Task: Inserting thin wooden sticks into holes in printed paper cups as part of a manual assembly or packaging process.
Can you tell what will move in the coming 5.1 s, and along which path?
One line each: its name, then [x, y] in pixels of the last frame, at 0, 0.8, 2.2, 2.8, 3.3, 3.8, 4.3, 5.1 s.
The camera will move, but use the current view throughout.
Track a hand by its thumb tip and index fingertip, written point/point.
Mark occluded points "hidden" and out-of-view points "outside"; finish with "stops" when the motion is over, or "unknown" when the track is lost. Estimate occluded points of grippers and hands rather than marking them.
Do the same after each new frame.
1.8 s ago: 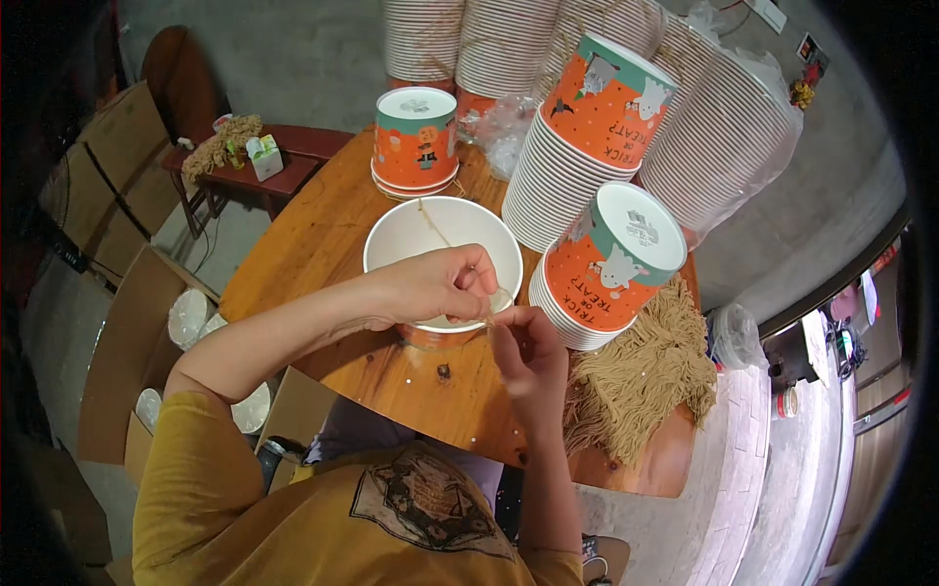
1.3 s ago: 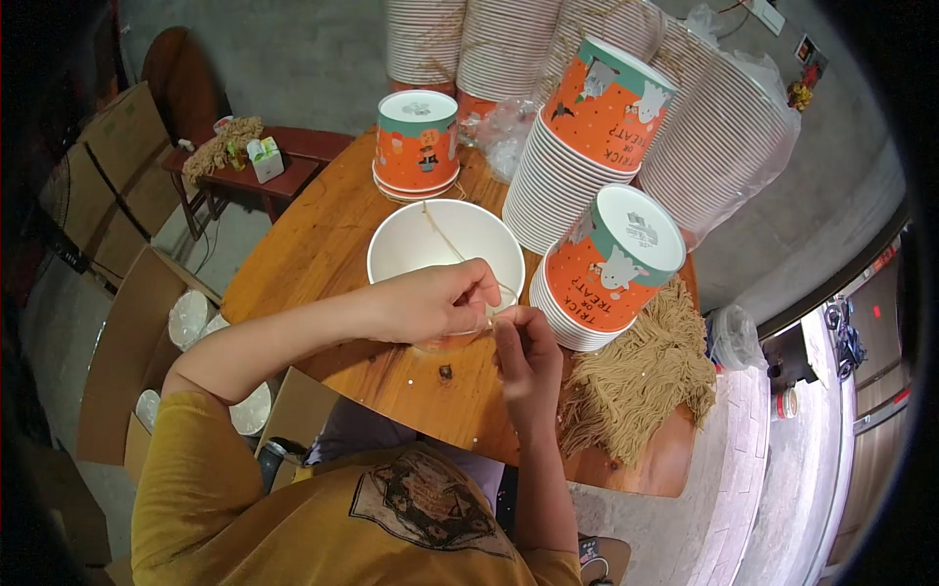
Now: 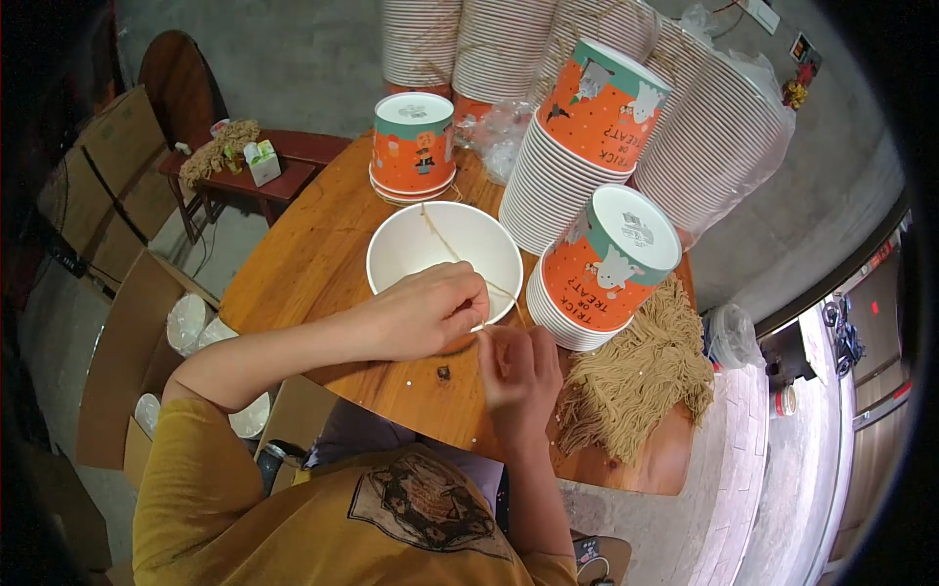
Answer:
orange Halloween paper cup: [445, 270] [457, 270] [457, 270] [469, 274] [466, 279] [458, 276] [453, 277] [381, 93]
piece of tan twine: [491, 286] [494, 290] [473, 265] [484, 285] [495, 262] [482, 254] [473, 296] hidden
left hand: [480, 317]/[469, 313] [473, 311]/[471, 304] [478, 337]/[475, 328] [423, 331]/[436, 326] [441, 316]/[434, 320] [430, 331]/[420, 326] [427, 347]/[432, 333] [268, 248]/[282, 230]
right hand: [488, 338]/[499, 332] [481, 350]/[496, 351] [488, 349]/[501, 334] [508, 323]/[514, 308] [471, 291]/[472, 279] [484, 280]/[485, 278] [483, 275]/[484, 274] [440, 128]/[433, 136]

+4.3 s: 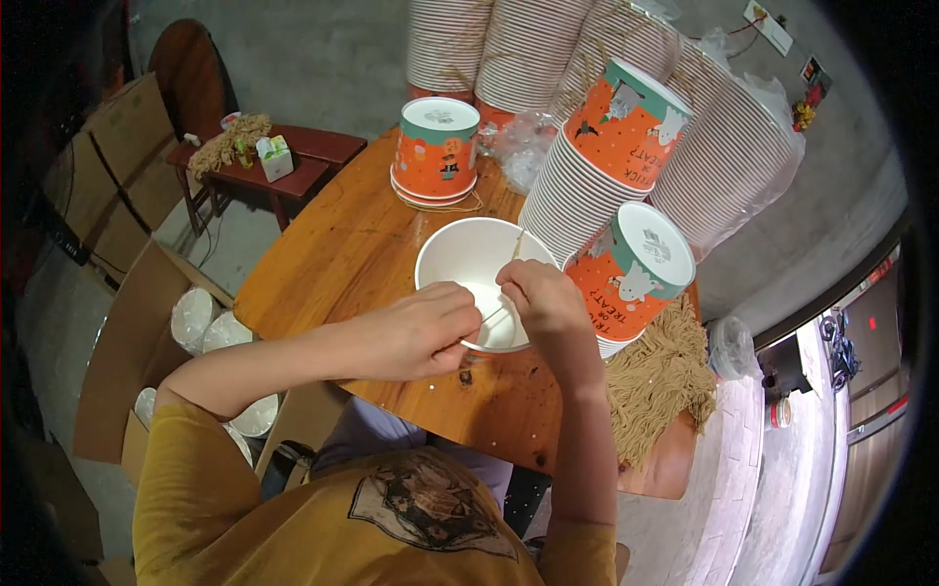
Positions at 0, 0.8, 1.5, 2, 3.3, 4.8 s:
orange Halloween paper cup: [486, 284] [411, 97] [447, 136] stops
orange Halloween paper cup: [629, 272] [629, 272] [616, 268] [627, 269] [484, 281] [483, 276]
left hand: [458, 351]/[463, 338] [306, 247]/[323, 229] [425, 306]/[435, 291] [550, 333]/[566, 288] [446, 332]/[484, 310] [515, 383]/[515, 363]
right hand: [513, 283]/[514, 282] [468, 136]/[461, 143] [591, 230]/[612, 214] [651, 241]/[664, 236] [646, 357]/[647, 346] [543, 373]/[548, 366]

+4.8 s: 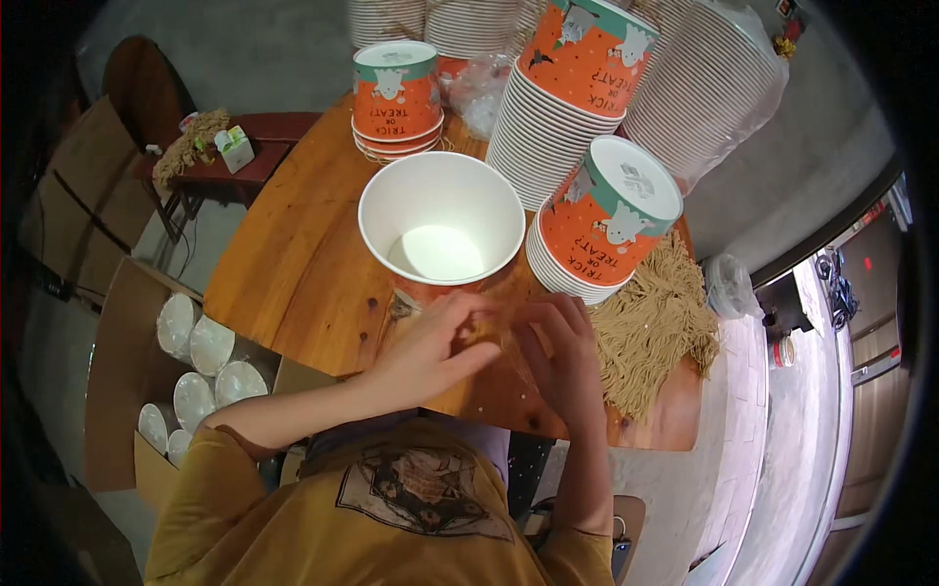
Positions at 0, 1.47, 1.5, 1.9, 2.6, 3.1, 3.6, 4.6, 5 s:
orange Halloween paper cup: [442, 230] [443, 229] [442, 230] [421, 231] [423, 230] [421, 232] [420, 230] [426, 229] [435, 229]
piece of tan twine: [506, 315] [506, 314] [503, 311] [481, 287] [472, 300] [479, 280] [466, 287] [479, 251] [485, 248]
left hand: [491, 344]/[490, 322] [484, 294]/[500, 263] [480, 291]/[495, 260] [428, 288]/[467, 257] [457, 308]/[461, 294] [453, 290]/[461, 267] [453, 282]/[470, 254] [472, 236]/[473, 234] [478, 262]/[489, 244]
right hand: [523, 330]/[528, 322] [513, 324]/[519, 321] [513, 322]/[519, 319] [479, 300]/[492, 300] [474, 305]/[474, 312] [476, 293]/[486, 291] [469, 289]/[482, 285] [487, 262]/[489, 260] [488, 252]/[485, 253]

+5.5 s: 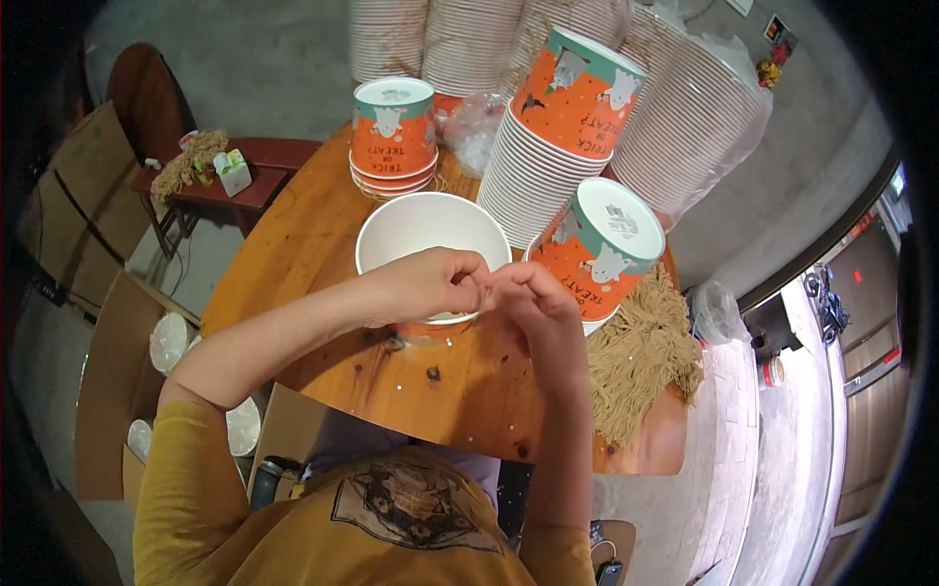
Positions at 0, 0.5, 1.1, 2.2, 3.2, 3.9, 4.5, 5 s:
piece of tan twine: [489, 289] [495, 299] [478, 303] [490, 305] [471, 302] [471, 302] [485, 298] [484, 299]
left hand: [482, 300]/[484, 304] [481, 304]/[483, 310] [473, 300]/[483, 294] [477, 294]/[480, 289] [463, 298]/[463, 293] [465, 293]/[471, 273] [474, 302]/[491, 264] [476, 298]/[489, 262]
right hand: [503, 286]/[495, 285] [506, 309]/[509, 301] [480, 322]/[487, 312] [512, 314]/[506, 303] [471, 316]/[484, 312] [473, 313]/[484, 311] [492, 298]/[493, 302] [487, 315]/[497, 295]

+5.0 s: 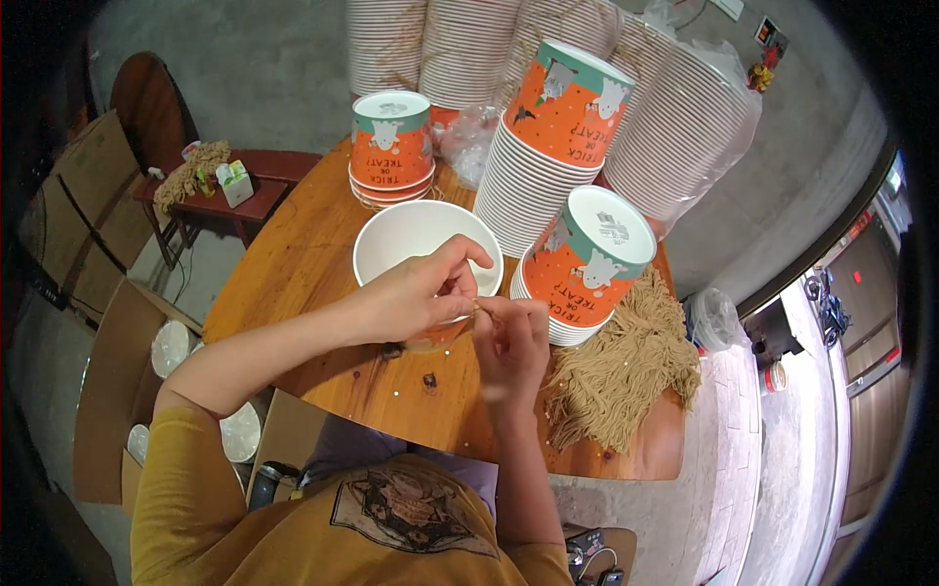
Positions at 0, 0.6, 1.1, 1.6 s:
left hand: [469, 304]/[481, 269] [470, 303]/[476, 276] [467, 307]/[476, 287] [450, 293]/[443, 293]

